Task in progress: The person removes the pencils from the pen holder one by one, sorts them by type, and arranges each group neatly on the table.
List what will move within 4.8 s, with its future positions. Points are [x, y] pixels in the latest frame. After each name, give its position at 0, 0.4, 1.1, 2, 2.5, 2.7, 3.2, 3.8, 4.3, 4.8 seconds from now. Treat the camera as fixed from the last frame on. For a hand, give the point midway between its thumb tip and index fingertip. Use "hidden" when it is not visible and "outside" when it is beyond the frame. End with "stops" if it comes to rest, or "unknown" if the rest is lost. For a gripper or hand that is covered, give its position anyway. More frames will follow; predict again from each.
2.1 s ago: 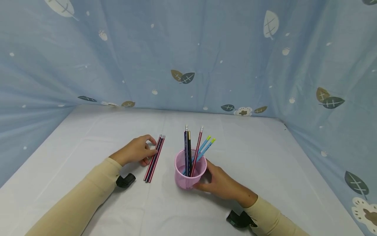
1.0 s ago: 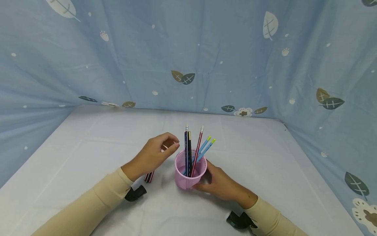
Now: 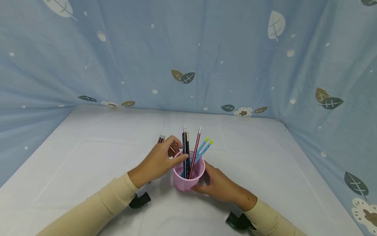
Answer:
dark striped pencil with white eraser: [184, 151] [185, 151] [184, 151] [182, 149] [180, 144] [177, 140] [161, 127] [160, 134] [158, 138] [154, 145]
left hand: [183, 154] [183, 155] [183, 155] [183, 151] [180, 144] [177, 140] [159, 120] [160, 125] [160, 132] [156, 136]

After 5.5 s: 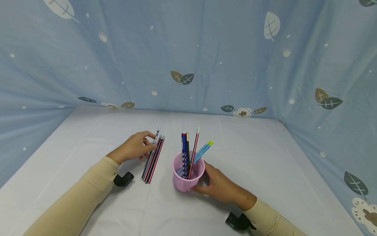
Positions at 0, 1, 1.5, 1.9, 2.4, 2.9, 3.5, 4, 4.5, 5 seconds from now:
dark striped pencil with white eraser: [151, 153] [150, 156] [150, 158] [151, 158] [157, 140] stops
left hand: [154, 143] [153, 146] [153, 147] [154, 146] [160, 138] [174, 143] [186, 156] [191, 150] [194, 151] [194, 154]

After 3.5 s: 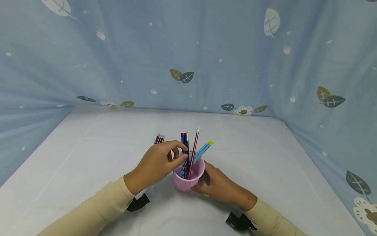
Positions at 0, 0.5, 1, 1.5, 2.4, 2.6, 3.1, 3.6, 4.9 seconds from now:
red striped pencil with white eraser: [194, 153] [194, 153] [194, 153] [194, 153] [190, 151] [188, 151] [186, 147] [182, 137] [157, 131]
left hand: [186, 156] [190, 150] [194, 151] [194, 154] [190, 155] [189, 154] [187, 148] [182, 136] [158, 122]

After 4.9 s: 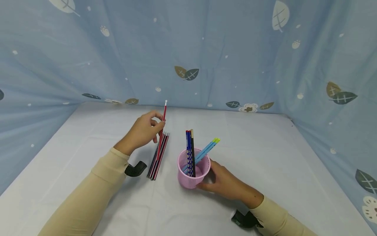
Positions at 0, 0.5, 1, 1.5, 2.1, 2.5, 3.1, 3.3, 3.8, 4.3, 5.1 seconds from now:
red striped pencil with white eraser: [162, 130] [158, 139] [154, 141] [153, 148] [153, 151] [154, 152] [154, 153] [153, 153] [154, 144] stops
left hand: [163, 121] [159, 131] [155, 135] [154, 142] [155, 144] [156, 146] [156, 145] [156, 145] [160, 132] [177, 126] [192, 155]

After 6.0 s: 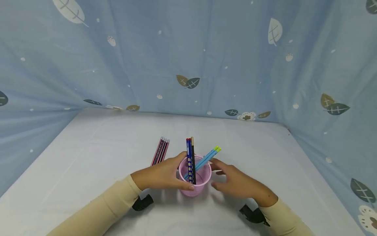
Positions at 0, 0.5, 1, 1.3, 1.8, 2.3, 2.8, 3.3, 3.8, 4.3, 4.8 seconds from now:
light blue pencil with yellow-green cap: [203, 164] [203, 164] [203, 164] [203, 162] [201, 161] [203, 159] [212, 152] [238, 142] [247, 142] [227, 149] [219, 154]
right hand: [207, 171] [218, 145] [213, 153] [209, 156] [205, 158] [207, 156] [217, 149] [245, 139] [250, 128] [225, 134] [218, 140]

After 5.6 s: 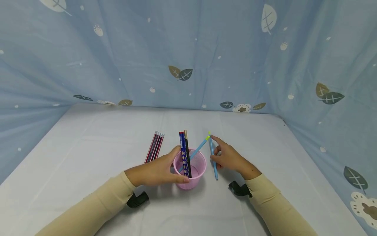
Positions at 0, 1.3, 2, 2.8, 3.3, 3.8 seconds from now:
light blue pencil with yellow-green cap: [213, 156] [214, 160] [214, 161] [218, 172] stops
right hand: [209, 147] [208, 153] [207, 150] [203, 147] [197, 149] [196, 150]

